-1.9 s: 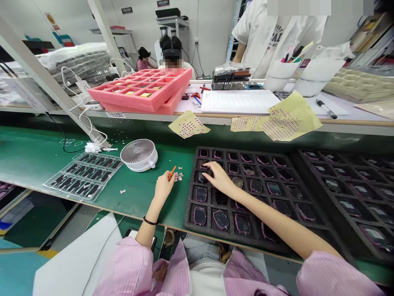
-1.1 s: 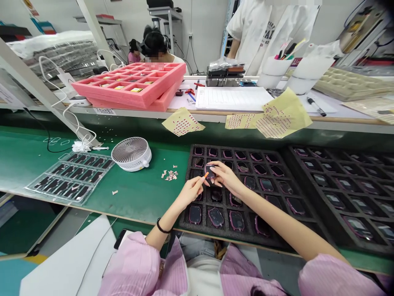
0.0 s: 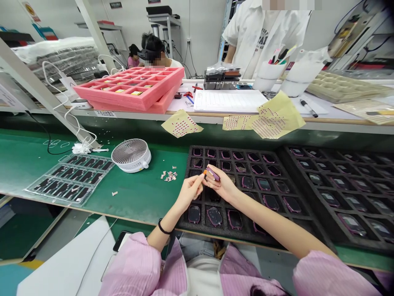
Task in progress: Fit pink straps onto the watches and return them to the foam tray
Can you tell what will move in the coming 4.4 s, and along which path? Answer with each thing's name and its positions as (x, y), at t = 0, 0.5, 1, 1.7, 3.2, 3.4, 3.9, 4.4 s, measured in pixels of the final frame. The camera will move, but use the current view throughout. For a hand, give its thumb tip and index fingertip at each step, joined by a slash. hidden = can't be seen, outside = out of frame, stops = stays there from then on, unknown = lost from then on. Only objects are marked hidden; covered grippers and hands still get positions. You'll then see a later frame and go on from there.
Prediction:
orange stick tool: (204, 173) (176, 172) (176, 171) (218, 179) (217, 179) (219, 178) (204, 176) (174, 175)
pink watch case: (231, 178) (230, 179) (230, 179) (228, 175) (223, 176) (225, 178) (217, 177) (231, 179)
left hand: (206, 175)/(206, 186) (183, 173)/(177, 180) (176, 174)/(177, 178) (216, 182)/(217, 190) (217, 179)/(216, 191) (220, 180)/(218, 193) (211, 175)/(206, 184) (176, 176)/(176, 179)

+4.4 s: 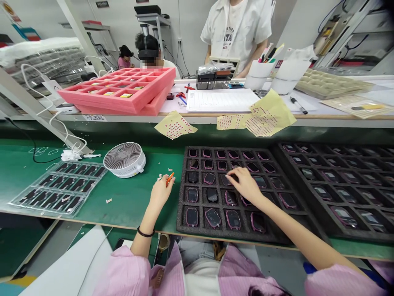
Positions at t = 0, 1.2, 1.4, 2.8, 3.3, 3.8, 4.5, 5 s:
orange stick tool: (170, 178) (214, 190) (210, 190) (227, 185) (227, 186) (198, 177) (167, 178) (223, 186)
pink watch case: hidden (243, 181) (245, 178) (235, 182) (233, 183) (235, 176) (245, 179) (245, 179)
pink watch case: (260, 181) (260, 181) (260, 181) (260, 181) (260, 181) (260, 181) (263, 179) (239, 183)
left hand: (172, 179)/(172, 182) (214, 192)/(216, 199) (210, 192)/(213, 199) (225, 187)/(227, 200) (227, 188)/(225, 200) (205, 178)/(201, 188) (169, 179)/(169, 183) (218, 188)/(220, 198)
right hand: (229, 176)/(229, 178) (239, 180)/(237, 178) (242, 177)/(237, 175) (229, 170)/(226, 175) (227, 171)/(224, 175) (232, 168)/(232, 171) (253, 176)/(263, 182) (233, 173)/(233, 175)

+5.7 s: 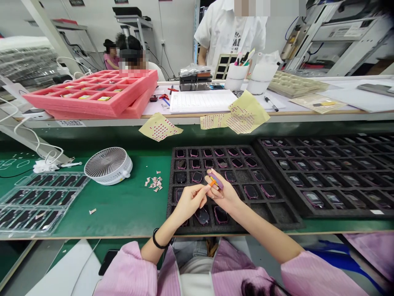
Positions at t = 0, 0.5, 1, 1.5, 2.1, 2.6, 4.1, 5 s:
orange stick tool: (211, 183) (202, 184) (154, 180) (180, 177) (219, 183) (218, 183) (155, 182) (194, 177)
pink watch case: (217, 180) (213, 186) (245, 173) stops
pink watch case: (259, 175) (259, 175) (261, 172) (263, 171) (228, 179) (226, 180) (262, 172) (261, 175)
left hand: (211, 186)/(209, 200) (211, 184)/(206, 193) (157, 183)/(155, 188) (180, 180)/(182, 182) (218, 184)/(218, 196) (218, 185)/(217, 198) (160, 181)/(157, 186) (181, 201)/(187, 190)
right hand: (211, 170)/(212, 179) (208, 175)/(208, 177) (242, 169)/(241, 171) (253, 168)/(260, 170) (222, 169)/(223, 173) (221, 170)/(222, 173) (258, 164)/(261, 166) (262, 171)/(256, 167)

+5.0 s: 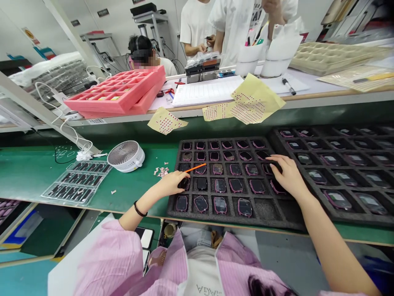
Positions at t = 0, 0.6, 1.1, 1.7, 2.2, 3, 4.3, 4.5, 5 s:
stack of pink watch cases: (183, 183) (199, 183) (200, 181) (201, 180) (221, 185) (239, 183) (200, 183) (201, 183) (204, 182)
left hand: (182, 189)/(188, 179) (200, 189)/(207, 182) (198, 188)/(203, 177) (203, 190)/(209, 179) (219, 189)/(227, 185) (237, 190)/(243, 180) (164, 175)/(164, 177) stops
right hand: (271, 164)/(266, 159) (271, 166)/(266, 162) (269, 167)/(264, 165) (268, 169)/(262, 165) (271, 171)/(264, 168) (270, 189)/(265, 184) (203, 177)/(197, 173) (205, 177)/(200, 173) (207, 177)/(202, 171)

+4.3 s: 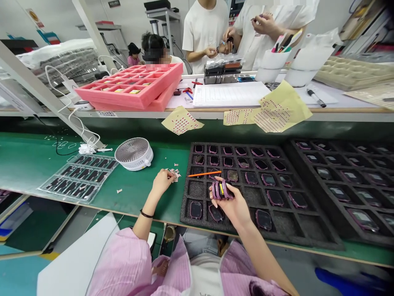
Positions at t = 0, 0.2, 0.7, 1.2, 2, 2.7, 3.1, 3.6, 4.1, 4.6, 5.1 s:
stack of pink watch cases: (221, 190) (222, 190) (225, 189) (226, 188) (224, 191) (221, 189) (221, 191) (219, 196) (213, 209) (211, 203) (218, 193)
left hand: (174, 177)/(173, 179) (174, 177)/(174, 180) (173, 179)/(173, 181) (213, 181)/(215, 177) (211, 189)/(219, 182) (175, 180)/(177, 182) (177, 177)/(180, 178) (207, 199)/(212, 202) (208, 214)/(202, 208) (181, 165)/(180, 164) (178, 161)/(175, 163)
right hand: (225, 184)/(218, 178) (227, 184)/(220, 179) (229, 184)/(222, 177) (230, 186)/(227, 175) (222, 190)/(228, 173) (226, 181)/(215, 172) (225, 183)/(214, 175) (219, 187)/(206, 180) (210, 205)/(199, 196) (212, 196)/(201, 183) (221, 186)/(212, 173)

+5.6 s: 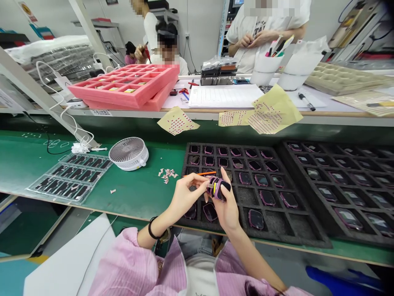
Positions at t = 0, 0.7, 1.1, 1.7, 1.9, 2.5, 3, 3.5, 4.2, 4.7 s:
stack of pink watch cases: (219, 188) (223, 190) (226, 192) (217, 191) (216, 192) (218, 188) (223, 187) (227, 188) (231, 187) (224, 185)
left hand: (210, 182)/(210, 183) (214, 188)/(218, 184) (222, 208)/(220, 184) (176, 175)/(177, 175) (174, 175)/(174, 174) (192, 176)/(194, 170) (215, 184)/(216, 182) (220, 187)/(223, 186) (226, 201)/(232, 181) (221, 191)/(233, 175)
right hand: (220, 184)/(224, 167) (220, 188)/(231, 171) (226, 190)/(239, 173) (216, 188)/(222, 170) (219, 188)/(221, 171) (218, 187)/(226, 170) (221, 190)/(235, 174) (224, 189)/(240, 175) (228, 186)/(242, 171) (221, 185)/(226, 165)

